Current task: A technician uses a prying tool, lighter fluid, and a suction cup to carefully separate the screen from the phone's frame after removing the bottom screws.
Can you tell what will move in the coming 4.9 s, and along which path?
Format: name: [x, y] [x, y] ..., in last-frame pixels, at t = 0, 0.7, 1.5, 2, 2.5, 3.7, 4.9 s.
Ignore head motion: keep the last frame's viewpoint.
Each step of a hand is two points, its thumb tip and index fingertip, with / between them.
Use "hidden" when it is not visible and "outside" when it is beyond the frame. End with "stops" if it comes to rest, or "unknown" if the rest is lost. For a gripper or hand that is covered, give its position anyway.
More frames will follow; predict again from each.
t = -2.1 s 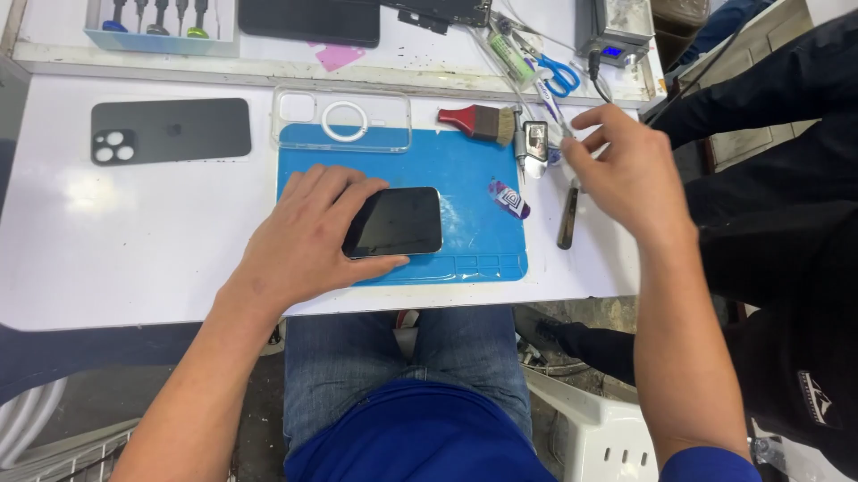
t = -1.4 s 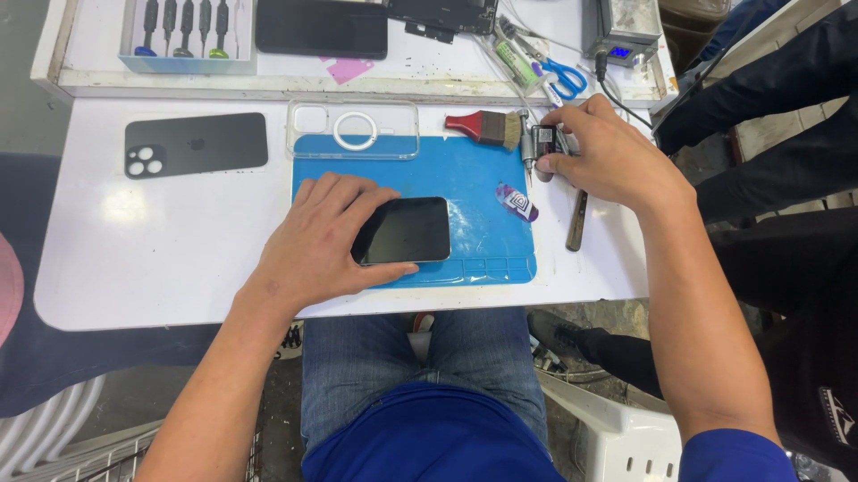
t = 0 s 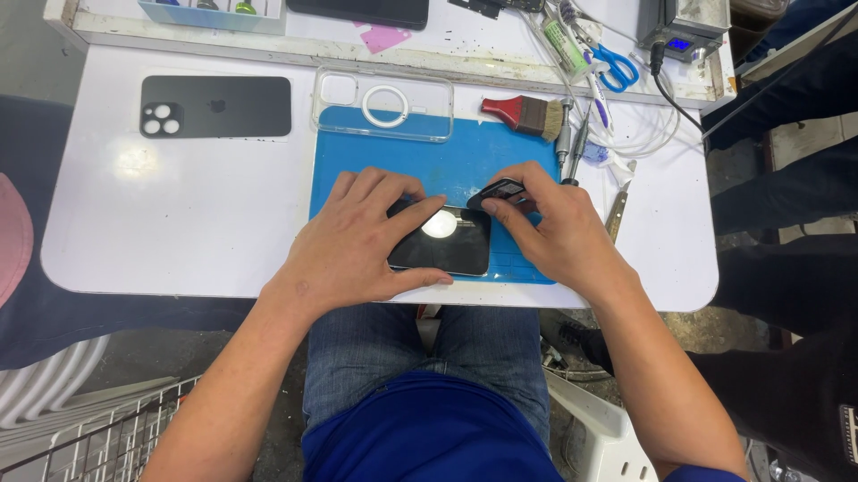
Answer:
black pry card with white label: [499, 193] [482, 191] [483, 186] [475, 193] [477, 192] [540, 139] [589, 148]
purple pry pick: [552, 201] [552, 201] [546, 188] [512, 196] [504, 197] hidden [489, 209]
left hand: [448, 280]/[443, 199] [465, 202]/[463, 197] [465, 199]/[464, 195] [461, 201]/[462, 192] [459, 200]/[463, 194] [515, 135]/[527, 111] [431, 272]/[440, 205]
right hand: [490, 207]/[491, 187] [562, 184]/[541, 158] [549, 198]/[550, 180] [505, 207]/[496, 208] [501, 203]/[490, 205] [492, 210]/[493, 215] [480, 211]/[478, 217]

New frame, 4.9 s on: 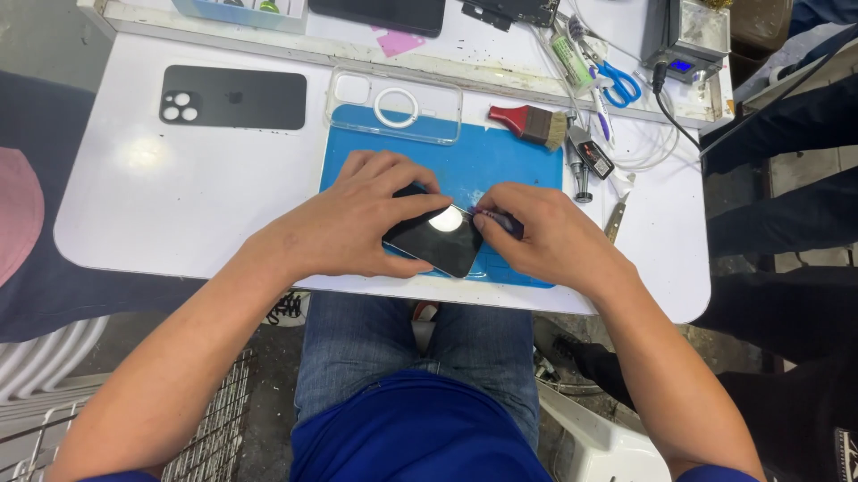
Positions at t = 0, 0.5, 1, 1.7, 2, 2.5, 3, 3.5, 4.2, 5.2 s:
black smartphone: [421, 228] [426, 234] [429, 238] [427, 244] stops
purple pry pick: [491, 216] [488, 218] [496, 226] [499, 231] [493, 234] [504, 233] [501, 230] [498, 228] hidden hidden
left hand: [431, 273]/[444, 209] [440, 280]/[440, 206] [438, 279]/[447, 206] [439, 284]/[446, 209] stops
right hand: [482, 217]/[480, 223] [486, 221]/[483, 219] [482, 228]/[486, 226] [482, 231]/[491, 233] [477, 231]/[486, 233] [483, 233]/[498, 240] [480, 235]/[504, 242] [481, 236]/[483, 234] [491, 234]/[495, 237] [484, 234]/[497, 240]

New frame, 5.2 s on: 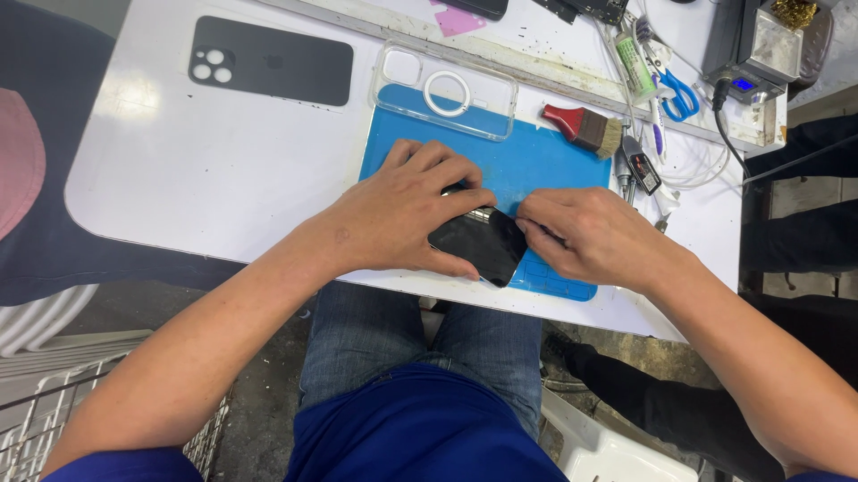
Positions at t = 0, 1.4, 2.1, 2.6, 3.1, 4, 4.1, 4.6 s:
right hand: [523, 226]/[536, 233] [527, 233]/[546, 248] [533, 253]/[524, 230] [527, 224]/[532, 222] [528, 228]/[532, 224] [532, 232]/[538, 235] [530, 231]/[538, 234] [525, 233]/[531, 236]

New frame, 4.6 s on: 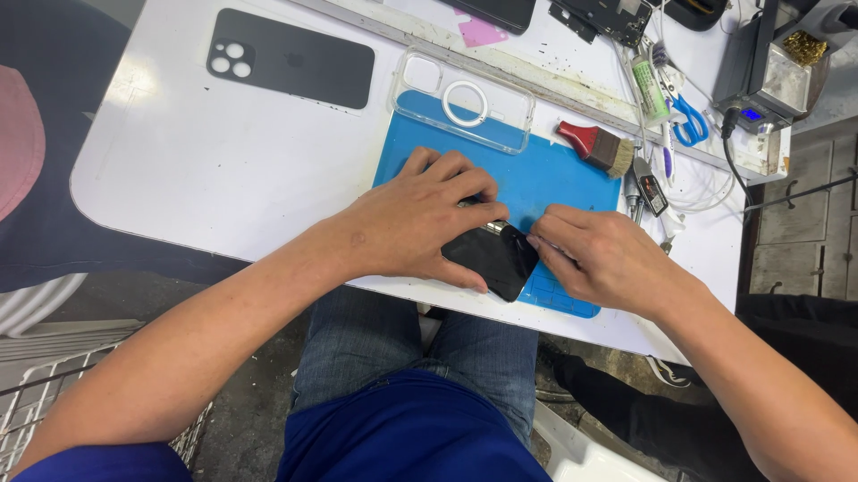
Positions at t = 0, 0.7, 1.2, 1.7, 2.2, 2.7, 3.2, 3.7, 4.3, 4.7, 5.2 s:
black smartphone: [479, 248] [480, 229] [474, 211] stops
purple pry pick: hidden [545, 215] [563, 217] [563, 217] [578, 214] [582, 199] [577, 197] [551, 198] [551, 198] [542, 202] hidden
red Fuji lighter fluid can: hidden outside outside outside [573, 241] [555, 201] [535, 201] [355, 126] [322, 129] stops
left hand: [484, 290]/[497, 218] [500, 277]/[509, 197] outside outside [529, 242]/[575, 225] [521, 219]/[555, 177] [506, 217]/[538, 181] [311, 170]/[363, 138] [506, 264]/[526, 174] [504, 263]/[515, 175] [501, 256]/[510, 171]
right hand: [537, 244]/[543, 247] [549, 233]/[554, 204] [562, 233]/[572, 189] [596, 229]/[589, 179] [595, 219]/[586, 195] [601, 200]/[586, 203] [597, 199]/[583, 195] [565, 208]/[564, 176] [544, 205]/[557, 210] [541, 209]/[545, 206] [545, 210]/[552, 213]

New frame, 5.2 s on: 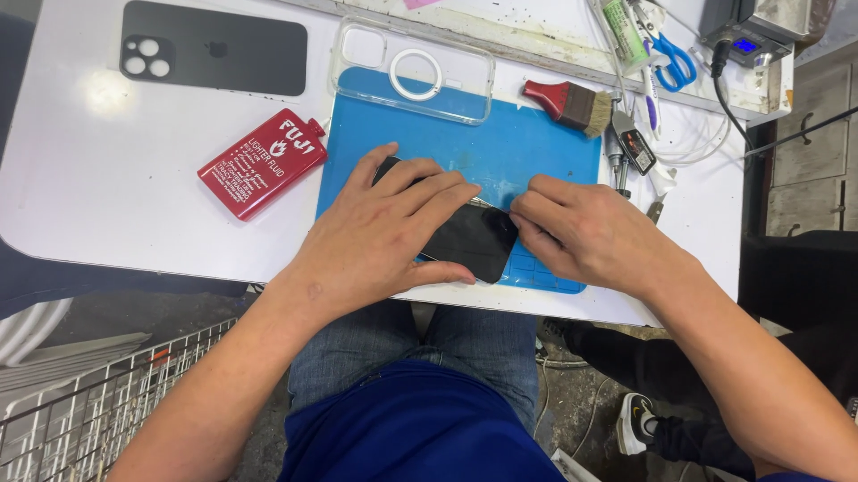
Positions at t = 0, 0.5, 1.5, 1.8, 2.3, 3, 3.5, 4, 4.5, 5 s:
black smartphone: [449, 225] [450, 232] [451, 235] [452, 236] [455, 239] [461, 237] [457, 230] [458, 235] stops
left hand: [474, 277]/[473, 188] [471, 289]/[472, 198] [469, 289]/[471, 201] [470, 287]/[469, 201] [470, 294]/[472, 207] [473, 295]/[473, 208] [472, 290]/[472, 205] [469, 292]/[471, 209] [470, 297]/[474, 193] [469, 297]/[473, 183]

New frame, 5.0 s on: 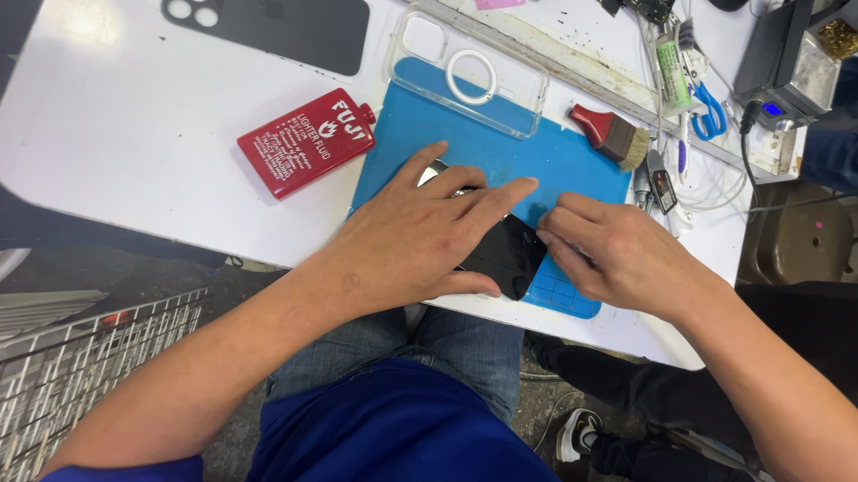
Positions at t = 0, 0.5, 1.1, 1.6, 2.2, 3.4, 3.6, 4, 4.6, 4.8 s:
purple pry pick: hidden hidden hidden [552, 237] [556, 224] [560, 232] [562, 232] [564, 235] [566, 232] [566, 226]

